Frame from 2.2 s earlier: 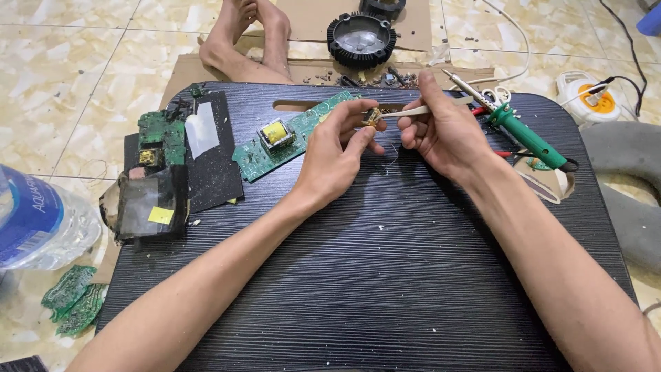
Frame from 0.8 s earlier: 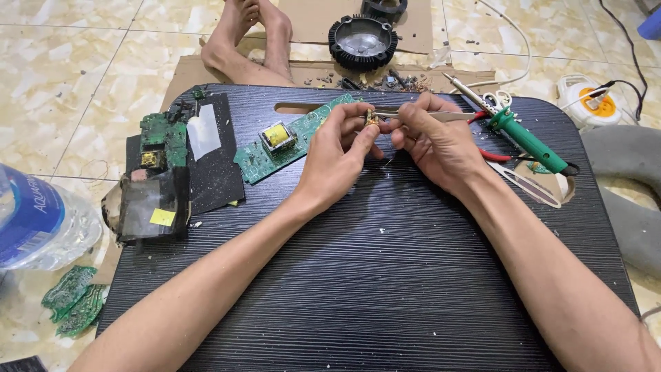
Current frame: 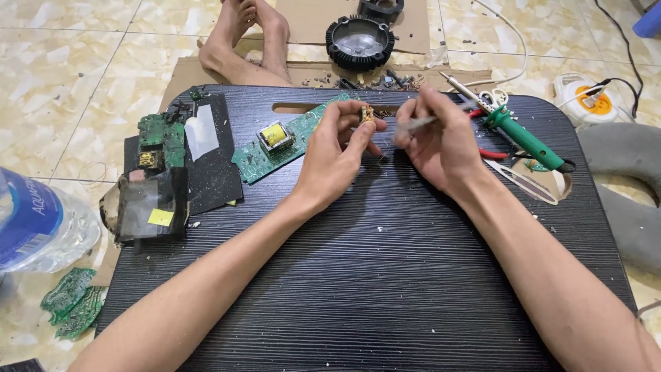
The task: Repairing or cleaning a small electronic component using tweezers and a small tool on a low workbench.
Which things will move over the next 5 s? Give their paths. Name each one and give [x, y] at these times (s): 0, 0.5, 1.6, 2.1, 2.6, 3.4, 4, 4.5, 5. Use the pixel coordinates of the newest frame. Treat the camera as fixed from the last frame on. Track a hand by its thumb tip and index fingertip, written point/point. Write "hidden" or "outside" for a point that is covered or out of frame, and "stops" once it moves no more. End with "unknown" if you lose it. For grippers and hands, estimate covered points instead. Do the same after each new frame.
small copper-wound transformer: [368, 114] [374, 117] [376, 118] [384, 121] [379, 120] [380, 121] [372, 121] stops
metal tweezers: [432, 118] [428, 122] [440, 112] [443, 108] [442, 110] [440, 115] [436, 124] [405, 155] [451, 104]
long green circuit board with yellow transformers: [290, 138] [290, 138] [290, 138] [290, 138] [290, 138] [290, 138] [279, 124] stops
left hand: [369, 125]/[368, 107] [375, 128]/[369, 115] [378, 131]/[371, 117] [387, 131]/[382, 114] [382, 133]/[377, 120] [385, 135]/[378, 119] [377, 132]/[368, 116] [373, 134]/[365, 120] [369, 135]/[362, 121]
right hand: [428, 84]/[426, 115] [390, 104]/[388, 108] [393, 112]/[395, 98] [410, 101]/[407, 95] [413, 99]/[411, 90] [415, 98]/[420, 100] [417, 102]/[411, 75] [394, 120]/[376, 126] [441, 92]/[434, 84]

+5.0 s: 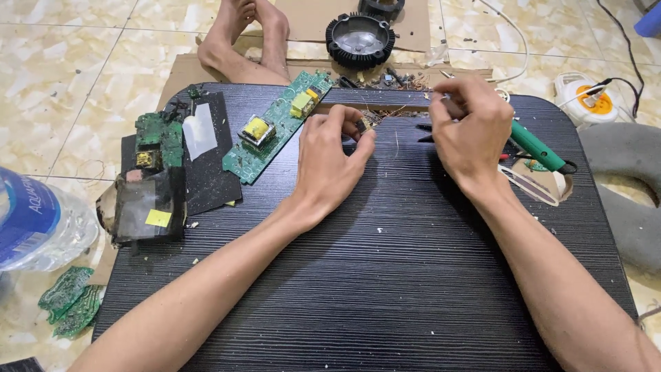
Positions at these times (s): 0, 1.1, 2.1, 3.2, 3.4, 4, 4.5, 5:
small copper-wound transformer: [366, 123] [369, 126] [369, 126] [359, 119] [341, 113] [360, 116] [369, 119] [361, 110]
metal tweezers: [450, 106] [394, 153] [396, 145] [442, 104] [452, 99] [410, 136] [405, 124] [409, 130]
left hand: [368, 137]/[360, 123] [372, 134]/[366, 122] [372, 135]/[366, 121] [359, 131]/[355, 115] [345, 124]/[342, 108] [359, 127]/[360, 105] [368, 133]/[368, 115] [362, 119]/[361, 97]
right hand: [440, 94]/[433, 86] [383, 128]/[368, 120] [384, 125]/[374, 118] [447, 101]/[434, 94] [450, 98]/[441, 91] [396, 113]/[377, 97] [387, 114]/[384, 109] [380, 130]/[375, 128]

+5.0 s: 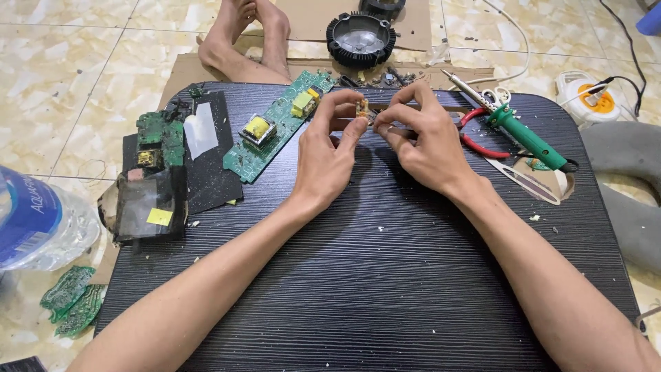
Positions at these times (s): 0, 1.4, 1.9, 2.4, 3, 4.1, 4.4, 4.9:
metal tweezers: [411, 128] [431, 107] [420, 115] [415, 117] [422, 113] [424, 116] stops
left hand: [363, 117]/[362, 95] [365, 125]/[353, 109] [358, 128]/[356, 104] [352, 126]/[352, 97] [354, 127]/[357, 99] [359, 131]/[362, 104] [362, 132]/[364, 107] [362, 131]/[368, 106]
right hand: [381, 129]/[377, 126] [473, 66]/[412, 105] [401, 95]/[393, 105] [387, 121]/[390, 108] [397, 116]/[394, 108] [390, 116]/[398, 119] [388, 121]/[403, 122] [397, 118]/[409, 121]

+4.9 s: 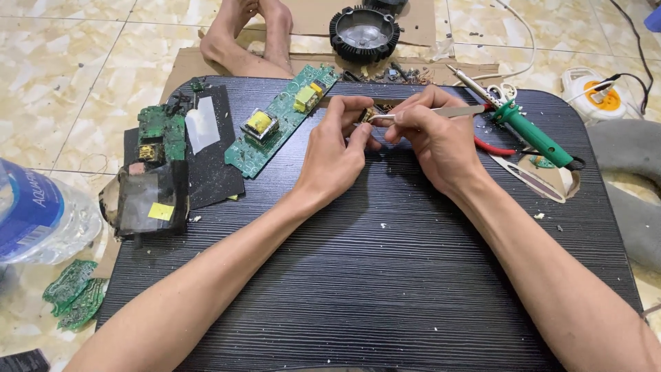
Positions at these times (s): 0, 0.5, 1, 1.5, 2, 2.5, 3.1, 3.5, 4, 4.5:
small copper-wound transformer: [368, 116] [370, 118] [371, 114] [372, 119] [376, 120] [380, 122] [376, 113] [375, 113] [376, 111] [378, 117]
metal tweezers: [430, 114] [421, 103] [441, 126] [428, 110] [432, 128] [428, 126] [432, 128] [418, 110] [426, 107] [442, 101]
right hand: [399, 115]/[412, 119] [413, 97]/[426, 106] [419, 81]/[399, 100] [380, 113]/[379, 108] [396, 116]/[393, 115] [400, 117]/[402, 118] [404, 108]/[405, 97] [385, 122]/[386, 112] [391, 122]/[389, 105] [410, 95]/[410, 92]

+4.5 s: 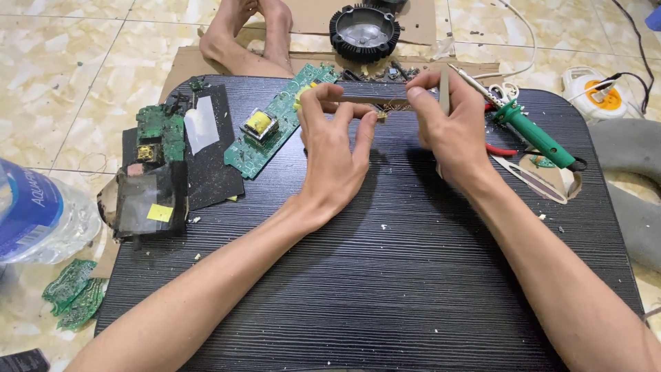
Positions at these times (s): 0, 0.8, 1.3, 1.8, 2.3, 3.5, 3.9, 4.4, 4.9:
small copper-wound transformer: [379, 116] [365, 110] [373, 115] [367, 114] [374, 119] [378, 125] stops
metal tweezers: [444, 99] [435, 132] [454, 136] [468, 127] [419, 120] hidden [439, 113] [458, 98] [420, 125]
left hand: [374, 117]/[369, 112] [354, 104]/[356, 108] [365, 110]/[365, 119] [358, 109]/[358, 115] [370, 117]/[366, 116] [374, 116]/[370, 121] stops
right hand: [412, 94]/[411, 90] [403, 94]/[399, 96] [429, 78]/[410, 80] [454, 85]/[438, 73] [390, 109]/[384, 106] [392, 110]/[381, 113] [423, 93]/[413, 71] [441, 87]/[430, 84] [396, 112]/[384, 111]

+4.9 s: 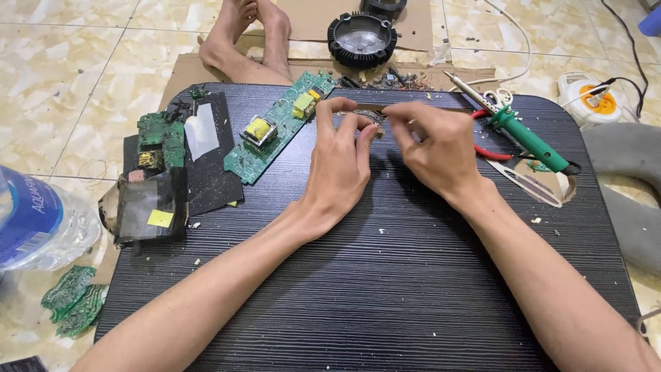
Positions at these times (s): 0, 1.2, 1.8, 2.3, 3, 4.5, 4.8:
small copper-wound transformer: [378, 131] [373, 128] [363, 121] [359, 116] [370, 120] [365, 122] [366, 124]
metal tweezers: [418, 130] [411, 131] [442, 108] [434, 128] [405, 136] [421, 113] [419, 110]
left hand: [373, 123]/[371, 130] [367, 122]/[364, 124] [356, 117]/[357, 118] [353, 113]/[357, 109] [373, 129]/[371, 116] [373, 128]/[368, 119] [373, 129]/[366, 121]
right hand: [394, 117]/[382, 116] [444, 103]/[434, 92] [450, 100]/[439, 88] [425, 113]/[412, 109] [384, 116]/[376, 114] [483, 71]/[414, 100] [409, 107]/[407, 100]

